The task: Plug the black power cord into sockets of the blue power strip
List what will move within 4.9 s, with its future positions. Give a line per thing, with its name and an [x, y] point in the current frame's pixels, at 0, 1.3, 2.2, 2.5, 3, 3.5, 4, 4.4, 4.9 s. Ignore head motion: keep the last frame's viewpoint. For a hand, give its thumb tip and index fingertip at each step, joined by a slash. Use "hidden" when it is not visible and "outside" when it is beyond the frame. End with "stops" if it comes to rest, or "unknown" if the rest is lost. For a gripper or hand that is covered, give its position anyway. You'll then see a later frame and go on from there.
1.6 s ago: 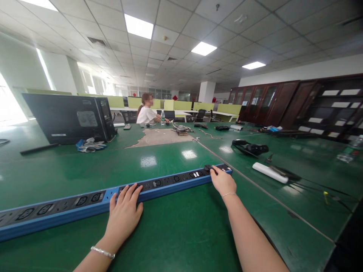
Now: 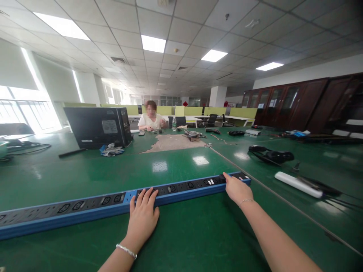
black power cord with plug: [222, 178] [223, 179] [222, 178] [223, 179] [224, 179] [224, 177] [233, 172] [233, 170] [230, 173]
right hand: [229, 180]/[223, 174] [226, 183]/[224, 174] [226, 177]/[223, 175] [226, 179]/[224, 175] [224, 181]/[227, 176] [224, 178]/[228, 180] [234, 173]/[233, 173] [233, 169]/[237, 175] [229, 171]/[233, 175]

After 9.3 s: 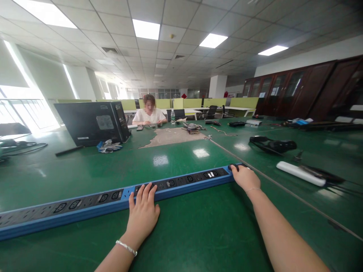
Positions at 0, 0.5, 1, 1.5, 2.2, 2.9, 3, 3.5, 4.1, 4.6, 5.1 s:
black power cord with plug: [234, 168] [225, 168] [224, 168] [225, 168] [224, 171] [231, 161] [232, 157] [202, 174] stops
right hand: [234, 164]/[236, 170] [225, 166]/[223, 167] [223, 167]/[223, 167] [223, 168]/[222, 168] [223, 170]/[226, 172] [232, 160]/[231, 165] [233, 157]/[230, 163] [202, 171]/[202, 173] [199, 172]/[201, 174] stops

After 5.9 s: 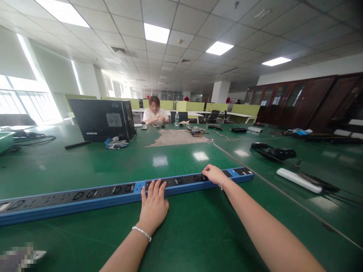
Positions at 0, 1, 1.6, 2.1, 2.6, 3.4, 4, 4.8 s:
black power cord with plug: [204, 176] [178, 178] [170, 180] [168, 183] [171, 182] [172, 183] [172, 182] [166, 179]
left hand: [163, 199]/[165, 183] [163, 199]/[165, 183] [163, 199]/[164, 182] [163, 198]/[164, 182] [163, 195]/[163, 180] [170, 189]/[172, 178] [171, 184]/[173, 178] [167, 179]/[166, 171]
right hand: [204, 172]/[204, 173] [180, 172]/[180, 174] [167, 177]/[168, 174] [165, 177]/[167, 175] [173, 177]/[172, 181] [180, 187]/[179, 177] stops

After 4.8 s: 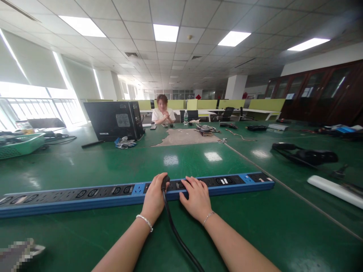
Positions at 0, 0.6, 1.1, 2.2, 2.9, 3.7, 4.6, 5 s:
black power cord with plug: [165, 182] [132, 184] [134, 185] [137, 189] [137, 189] [96, 185] [100, 189] [102, 192]
left hand: [166, 182]/[166, 173] [135, 185]/[136, 176] [137, 186]/[138, 177] [139, 191]/[141, 181] [139, 191]/[141, 182] [99, 186]/[98, 177] [103, 191]/[105, 181] [104, 193]/[106, 183]

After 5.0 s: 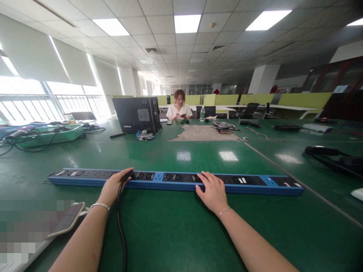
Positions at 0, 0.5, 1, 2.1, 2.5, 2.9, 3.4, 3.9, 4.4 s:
black power cord with plug: [129, 175] [128, 174] [128, 174] [155, 173] [155, 174] stops
left hand: [130, 176]/[131, 168] [132, 177]/[131, 168] [131, 176]/[131, 169] [155, 175]/[157, 167] [156, 175]/[158, 168] [156, 176]/[159, 170] [157, 179]/[161, 171] stops

